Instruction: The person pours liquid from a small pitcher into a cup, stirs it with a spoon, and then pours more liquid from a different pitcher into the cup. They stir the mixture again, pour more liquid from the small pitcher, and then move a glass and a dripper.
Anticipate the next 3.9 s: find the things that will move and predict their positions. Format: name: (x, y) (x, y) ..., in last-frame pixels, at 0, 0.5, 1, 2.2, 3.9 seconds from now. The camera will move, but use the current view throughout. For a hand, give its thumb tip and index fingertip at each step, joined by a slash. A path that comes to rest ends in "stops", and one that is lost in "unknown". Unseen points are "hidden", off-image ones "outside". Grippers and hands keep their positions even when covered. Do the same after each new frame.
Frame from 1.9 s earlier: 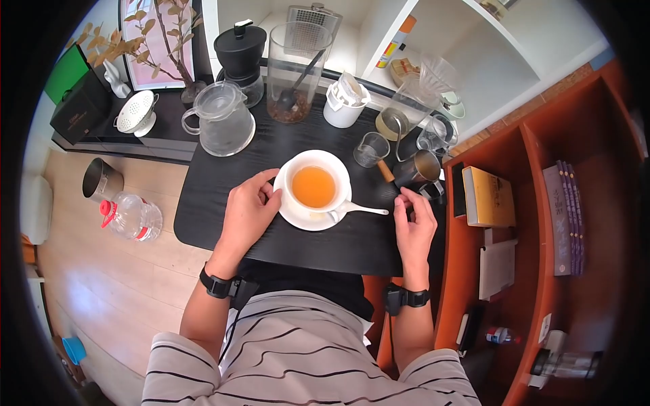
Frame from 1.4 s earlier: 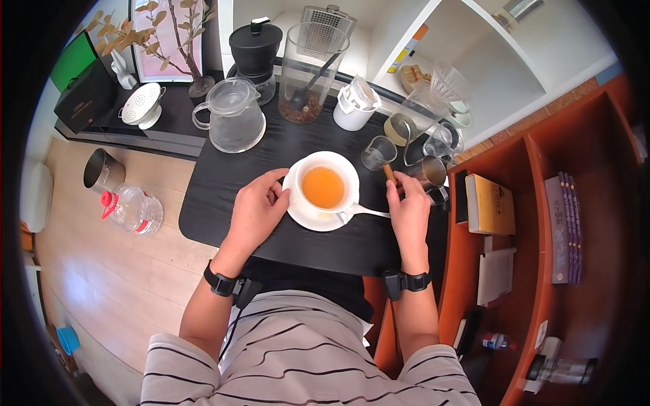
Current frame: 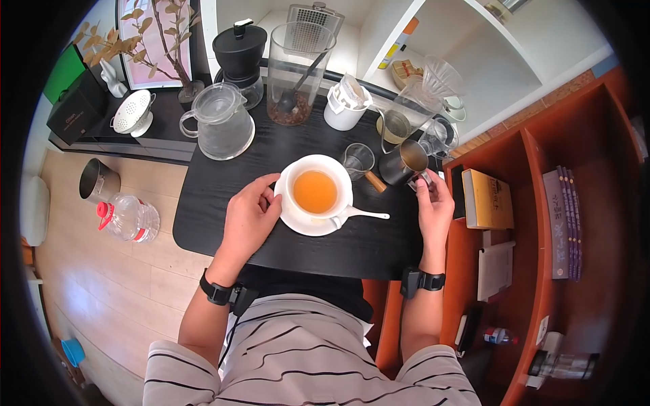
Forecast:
right hand: (420, 180)/(425, 170) (429, 175)/(436, 169) (375, 181)/(380, 171) (368, 215)/(374, 205) (372, 215)/(376, 205)

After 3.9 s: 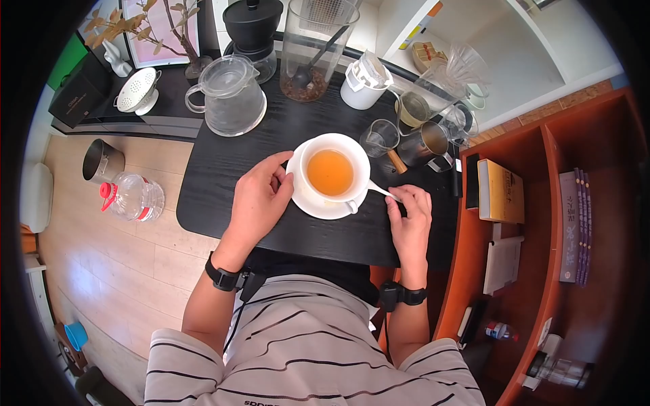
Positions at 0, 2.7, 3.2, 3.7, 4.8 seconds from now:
right hand: (388, 200)/(392, 190) (390, 198)/(392, 190) (392, 198)/(395, 188) (391, 199)/(395, 190) (359, 201)/(365, 197)

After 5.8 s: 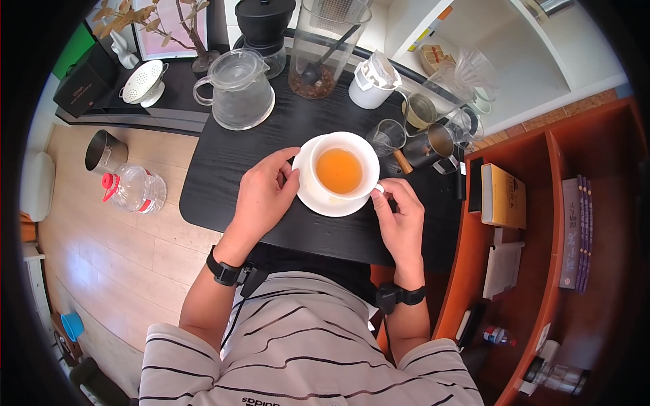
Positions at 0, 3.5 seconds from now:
right hand: (373, 192)/(377, 185) (399, 152)/(390, 174)

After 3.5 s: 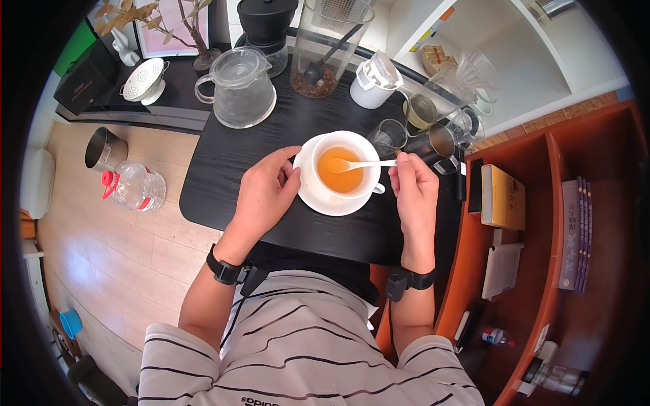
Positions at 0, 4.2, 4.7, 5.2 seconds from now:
right hand: (401, 152)/(391, 174) (393, 175)/(391, 181) (417, 169)/(398, 182) (402, 177)/(399, 180)

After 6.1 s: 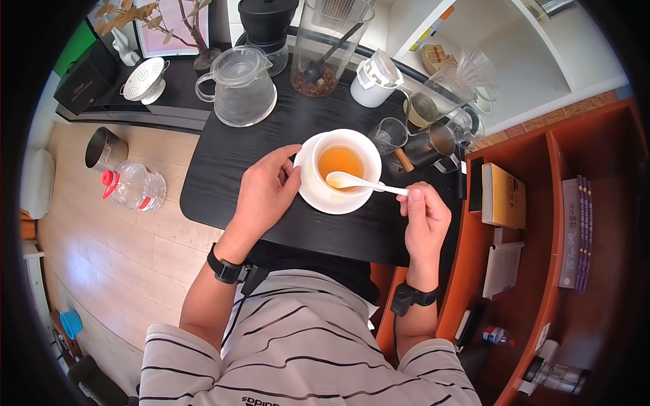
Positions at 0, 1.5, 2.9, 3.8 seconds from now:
white ceramic spoon: (366, 184) (367, 152) (363, 166) (363, 166)
steel gooseneck pitcher: (431, 145) (431, 145) (428, 146) (459, 180)
right hand: (412, 185)/(399, 196) (401, 157)/(395, 169) (450, 162)/(439, 168) (487, 197)/(480, 219)

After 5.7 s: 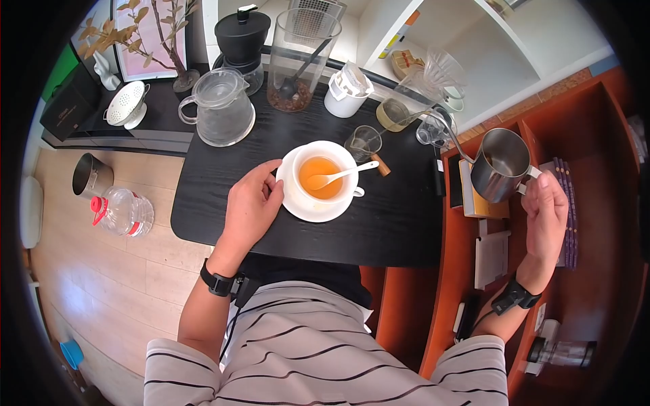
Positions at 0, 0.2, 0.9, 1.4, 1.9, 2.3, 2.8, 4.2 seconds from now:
steel gooseneck pitcher: (500, 165) (504, 164) (479, 162) (439, 163) (426, 165) (450, 161) (479, 155) (433, 169)
right hand: (541, 173)/(535, 199) (546, 171)/(540, 197) (517, 162)/(517, 190) (470, 159)/(467, 180) (454, 158)/(452, 179) (483, 158)/(480, 181) (515, 156)/(511, 181) (464, 176)/(462, 194)

